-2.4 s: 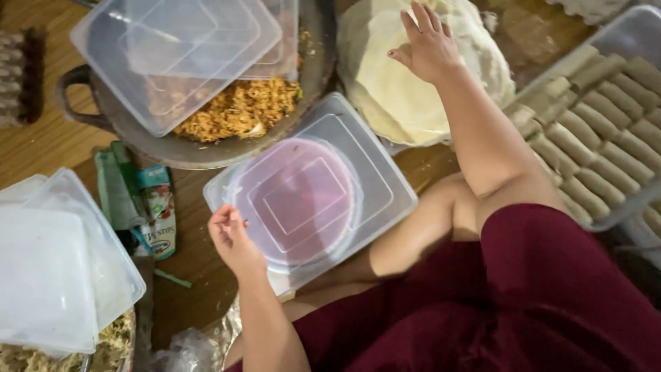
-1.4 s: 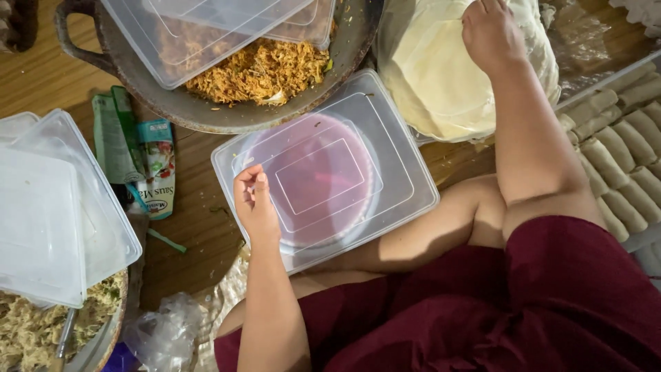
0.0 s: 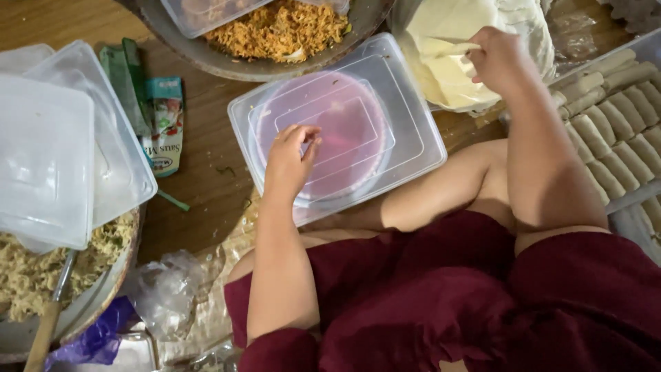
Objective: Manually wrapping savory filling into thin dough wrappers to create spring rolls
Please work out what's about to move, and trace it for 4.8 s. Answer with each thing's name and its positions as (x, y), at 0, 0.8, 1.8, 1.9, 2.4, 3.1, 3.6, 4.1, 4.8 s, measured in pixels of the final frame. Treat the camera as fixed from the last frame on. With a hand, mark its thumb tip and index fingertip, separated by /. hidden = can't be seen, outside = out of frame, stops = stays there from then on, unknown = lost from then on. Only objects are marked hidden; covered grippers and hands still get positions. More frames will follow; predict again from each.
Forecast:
thin round dough wrapper: (452, 62) (375, 152) (353, 124) (353, 123) (350, 140) stops
portion of orange shredded filling: hidden hidden hidden hidden hidden (280, 21) (323, 18) (292, 41) (274, 83)
left hand: (318, 143)/(318, 134) (328, 163)/(332, 173) (337, 178)/(331, 176) (342, 184)/(334, 172) (320, 147)/(304, 130) (320, 154)/(305, 134) (321, 156)/(312, 148) (616, 294)/(622, 283) outside/(660, 370)
right hand: (480, 56)/(471, 52) (397, 153)/(392, 148) (381, 168)/(382, 165) (386, 183)/(384, 167) (268, 29)/(260, 26) (272, 19)/(276, 10) (323, 31)/(321, 14) (292, 46)/(293, 36) (285, 81)/(281, 69)

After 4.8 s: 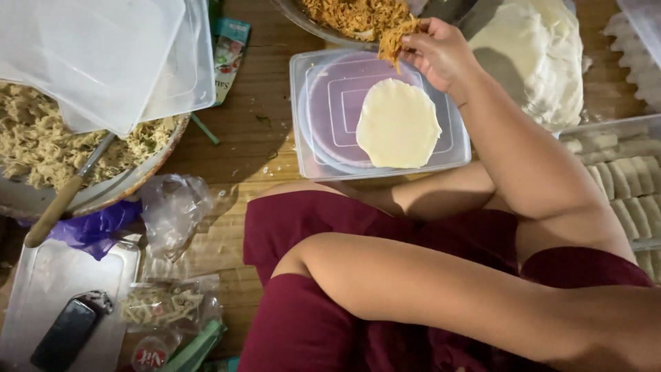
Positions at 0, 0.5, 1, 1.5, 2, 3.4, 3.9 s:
portion of orange shredded filling: (396, 40) (397, 4) (432, 46) (410, 139) (405, 141) (409, 144) (415, 138)
right hand: (412, 39)/(409, 30) outside (437, 54)/(435, 42) (418, 142)/(413, 131) (414, 140)/(418, 137) (423, 142)/(423, 133) (436, 167)/(439, 155)

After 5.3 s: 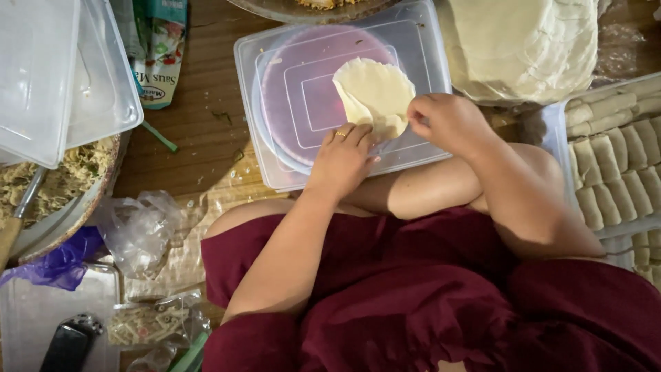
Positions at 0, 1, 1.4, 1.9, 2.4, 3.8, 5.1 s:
thin round dough wrapper: (374, 98) (363, 95) (363, 95) (369, 94) (370, 88) (382, 80) outside
left hand: (373, 162)/(373, 137) (382, 152)/(377, 114) (377, 155)/(377, 118) (368, 137)/(363, 120) (357, 117)/(356, 108) (362, 109)/(376, 68) (392, 88)/(385, 63)
right hand: (414, 121)/(417, 116) (388, 83)/(374, 68) (383, 78)/(382, 79) (386, 131)/(386, 114) (393, 109)/(392, 99) (397, 80)/(393, 58) outside

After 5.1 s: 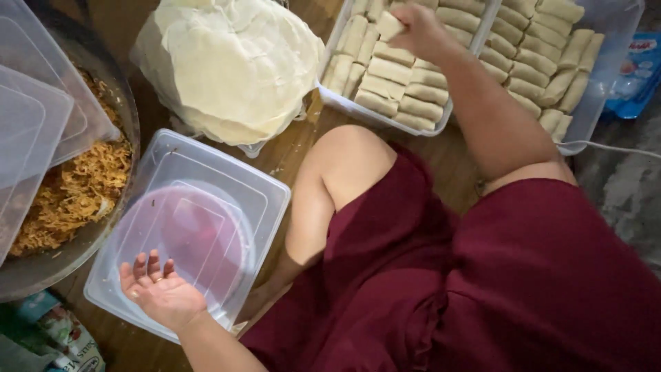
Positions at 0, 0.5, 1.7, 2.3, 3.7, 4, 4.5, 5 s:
thin round dough wrapper: (393, 28) (390, 57) hidden hidden hidden hidden hidden hidden
thin round dough wrapper: hidden hidden (189, 83) (171, 105) outside outside (137, 303) (141, 314)
left hand: (134, 289)/(125, 264) (133, 301)/(127, 284) (117, 305)/(114, 292) (123, 302)/(117, 290) (165, 334)/(157, 324) (93, 351)/(107, 341) (211, 319)/(201, 311) (158, 320)/(136, 312)
right hand: (388, 46)/(397, 26) (390, 66)/(393, 54) (179, 52)/(179, 41) (196, 72)/(181, 71) (160, 316)/(167, 297) (122, 299)/(141, 286) (220, 289)/(217, 277) (101, 201)/(76, 187)

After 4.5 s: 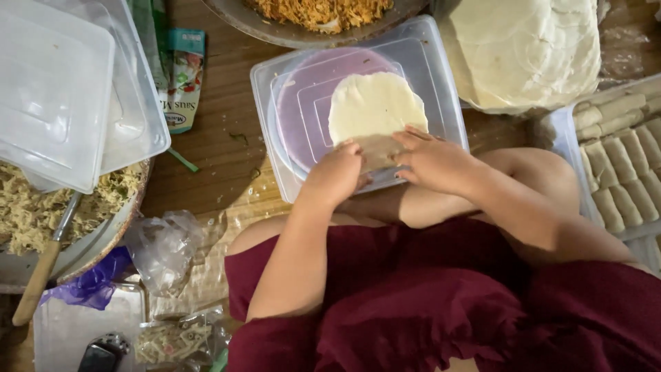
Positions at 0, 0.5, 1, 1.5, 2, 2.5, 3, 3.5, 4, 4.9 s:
portion of orange shredded filling: hidden hidden (377, 22) (378, 135) (378, 134) (372, 134) (374, 143) (375, 148) (379, 141) hidden
left hand: (366, 181)/(359, 168) (362, 141)/(355, 119) (346, 134)/(340, 121) (353, 134)/(355, 124) (362, 139)/(357, 132) (357, 141)/(355, 138) (351, 151)/(351, 143) (372, 151)/(366, 147) (361, 170)/(356, 164) (341, 164)/(339, 160)
right hand: (402, 171)/(403, 162) (376, 26)/outside (384, 22)/(374, 18) (394, 132)/(394, 122) (410, 83)/(405, 61) (384, 144)/(394, 141) (384, 152)/(372, 122) (391, 148)/(388, 145) (402, 165)/(408, 161) (375, 155)/(370, 145)

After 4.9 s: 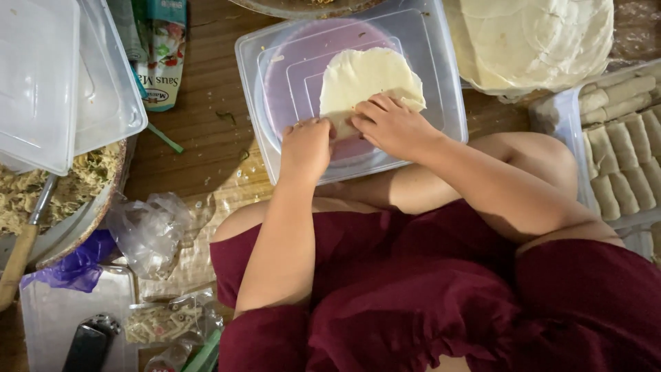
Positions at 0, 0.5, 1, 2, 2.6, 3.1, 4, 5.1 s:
thin round dough wrapper: (370, 89) (368, 86) (356, 86) (363, 74) (366, 69) (368, 75) (364, 80) outside
left hand: (332, 143)/(329, 139) (359, 133)/(361, 124) (358, 132)/(353, 113) (346, 104)/(346, 90) (355, 94)/(352, 73) (346, 84)/(342, 75) (313, 89)/(364, 66) (371, 83)/(388, 87)
right hand: (367, 133)/(362, 122) (417, 107)/(422, 105) (381, 115)/(376, 109) (391, 94)/(384, 81) (387, 88)/(375, 69) (383, 72)/(377, 67) (366, 135)/(360, 67) outside

